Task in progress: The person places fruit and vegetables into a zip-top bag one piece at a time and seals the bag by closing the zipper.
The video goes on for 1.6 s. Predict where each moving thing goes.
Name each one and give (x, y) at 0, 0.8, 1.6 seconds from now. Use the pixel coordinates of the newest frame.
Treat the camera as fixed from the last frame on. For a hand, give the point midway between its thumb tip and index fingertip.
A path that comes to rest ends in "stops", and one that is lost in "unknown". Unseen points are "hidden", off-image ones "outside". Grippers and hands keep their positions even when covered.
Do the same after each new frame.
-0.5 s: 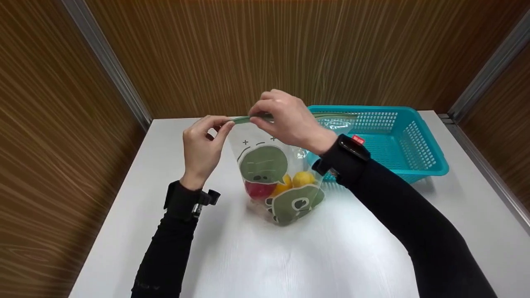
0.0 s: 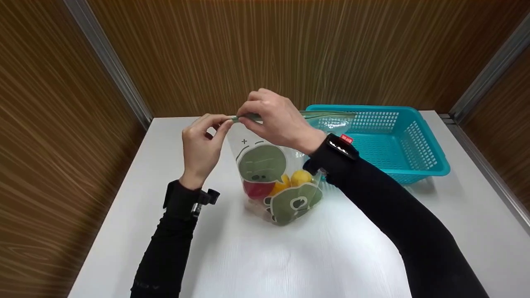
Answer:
right hand: (245, 119) (246, 120) (278, 118)

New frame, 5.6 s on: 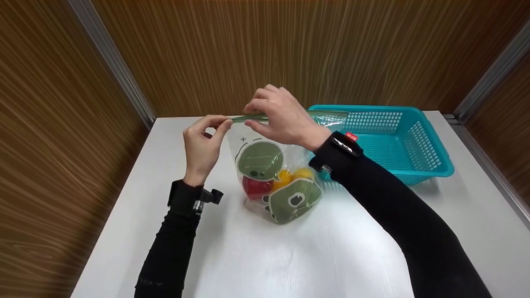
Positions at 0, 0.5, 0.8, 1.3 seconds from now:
right hand: (251, 119) (249, 117) (250, 118) (264, 117)

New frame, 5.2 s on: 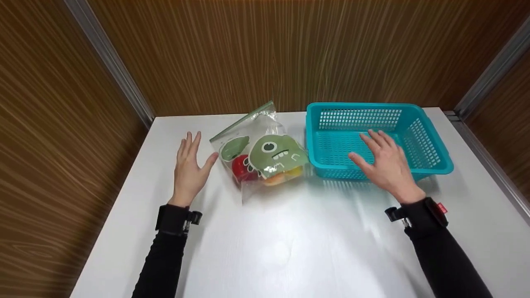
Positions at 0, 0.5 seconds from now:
left hand: (214, 141) (229, 159)

